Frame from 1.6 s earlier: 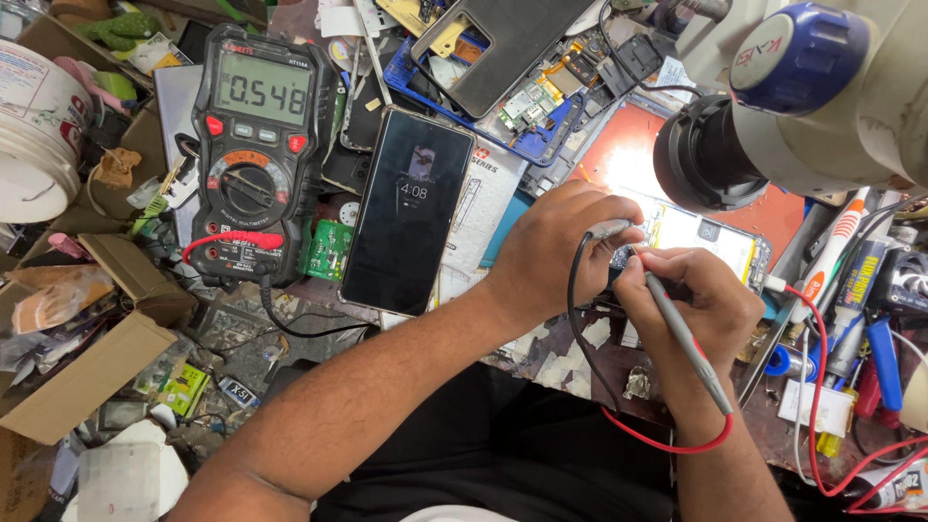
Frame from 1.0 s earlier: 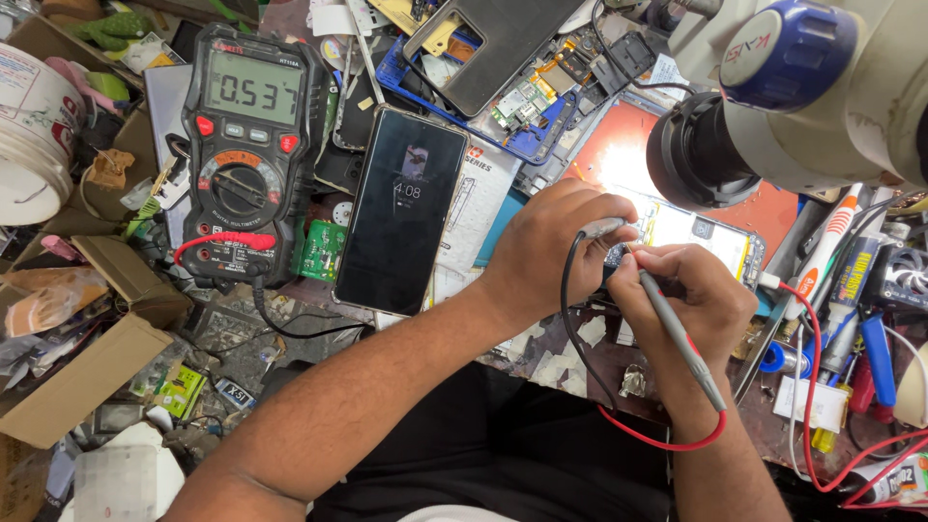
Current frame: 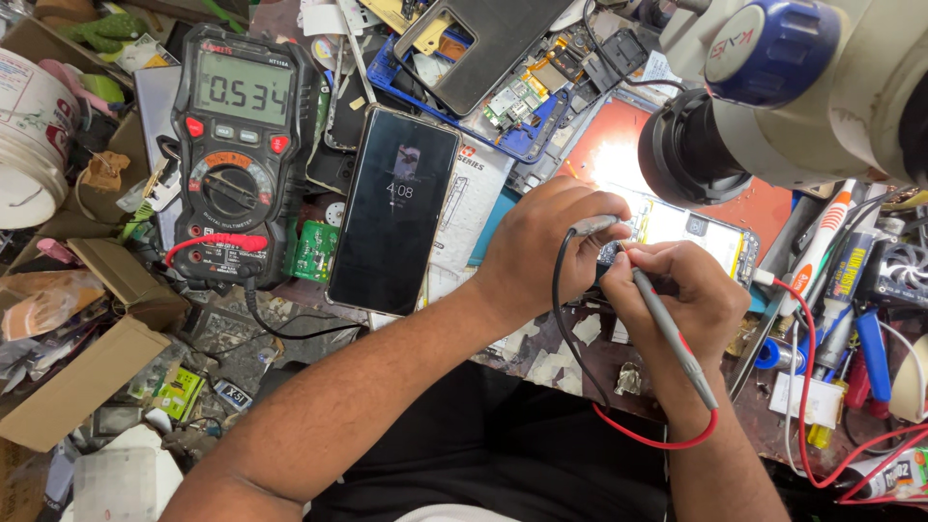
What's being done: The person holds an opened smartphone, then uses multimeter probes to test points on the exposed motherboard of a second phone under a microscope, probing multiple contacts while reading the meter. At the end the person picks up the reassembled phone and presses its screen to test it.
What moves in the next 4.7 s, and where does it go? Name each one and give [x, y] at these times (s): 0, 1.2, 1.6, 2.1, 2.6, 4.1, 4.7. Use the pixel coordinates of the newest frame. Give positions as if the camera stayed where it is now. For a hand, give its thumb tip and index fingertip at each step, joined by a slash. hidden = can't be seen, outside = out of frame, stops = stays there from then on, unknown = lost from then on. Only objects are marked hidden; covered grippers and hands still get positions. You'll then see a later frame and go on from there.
gray multimeter probe with red lead: [671, 334] [672, 336] [690, 343] [684, 344] [685, 348] [682, 351] [672, 353]
right hand: [618, 254]/[638, 259] [622, 257]/[639, 261] [637, 259]/[650, 266] [634, 260]/[647, 273] [632, 264]/[651, 270] [629, 268]/[651, 273] [623, 266]/[644, 271]

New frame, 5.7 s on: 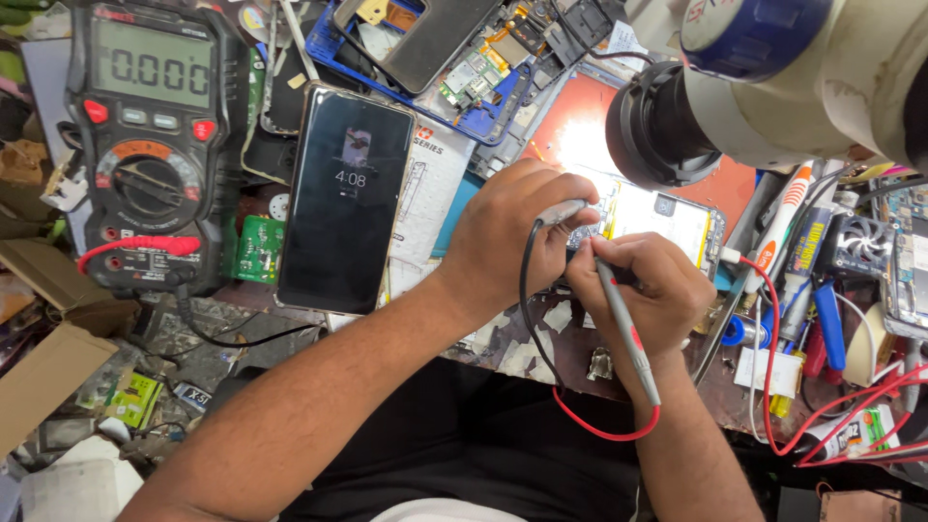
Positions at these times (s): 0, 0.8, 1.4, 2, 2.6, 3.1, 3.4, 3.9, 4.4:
gray multimeter probe with red lead: [626, 326] [613, 321] [618, 318] [625, 317] [636, 323] [642, 323] [639, 322] [644, 314] [646, 312]

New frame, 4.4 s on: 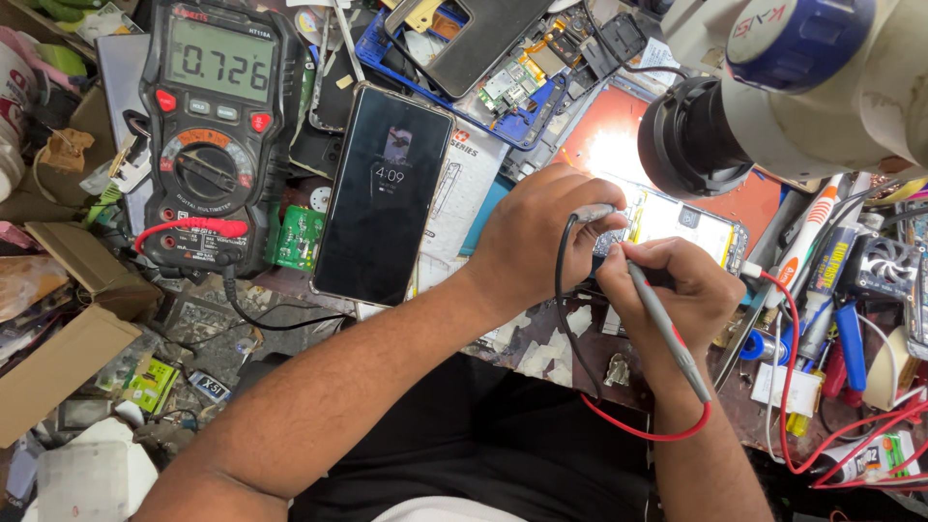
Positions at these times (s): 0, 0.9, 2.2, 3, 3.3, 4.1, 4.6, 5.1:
gray multimeter probe with black lead: [593, 213] [579, 223] [580, 226] [589, 228] stops
gray multimeter probe with red lead: [666, 325] [681, 340] [675, 323] [732, 318] [724, 315] [720, 314] [716, 308] [713, 311]
right hand: [614, 245]/[631, 250] [627, 257]/[641, 259] [628, 251]/[653, 232] [658, 246]/[661, 248] [651, 246]/[660, 248] stops

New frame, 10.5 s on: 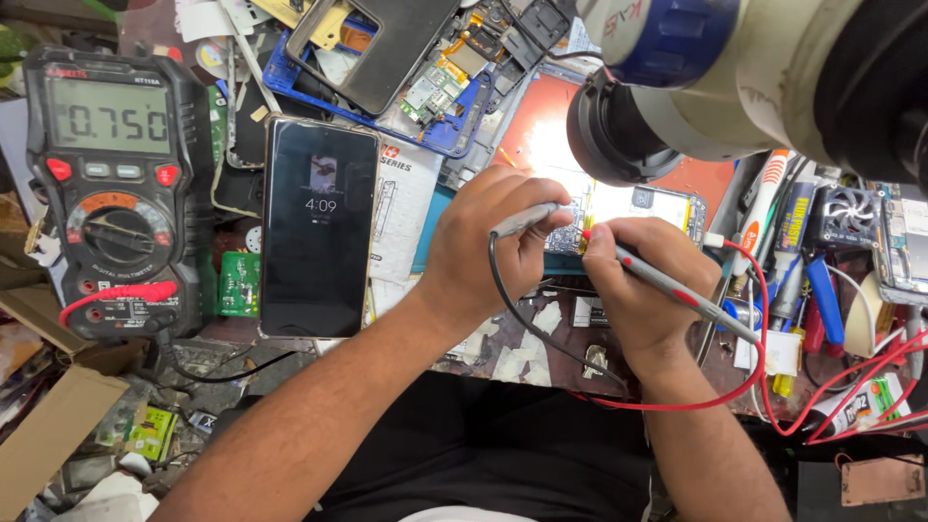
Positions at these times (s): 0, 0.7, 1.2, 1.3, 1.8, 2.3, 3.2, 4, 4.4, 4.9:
gray multimeter probe with black lead: [522, 220] [518, 223] [515, 223] [514, 223] [506, 222] [503, 227] [505, 224] [508, 223] [519, 212] [517, 211]
gray multimeter probe with red lead: [671, 287] [669, 288] [695, 266] [694, 258] [699, 226] [697, 230] [695, 231] [692, 222] stops
right hand: [600, 226]/[606, 228] [599, 228]/[605, 230] [613, 223]/[617, 210] [613, 225]/[616, 204] [611, 219]/[669, 206] [609, 220]/[661, 215] [609, 220]/[661, 218] [605, 218]/[657, 212] [606, 210]/[658, 208] [602, 211]/[651, 205]

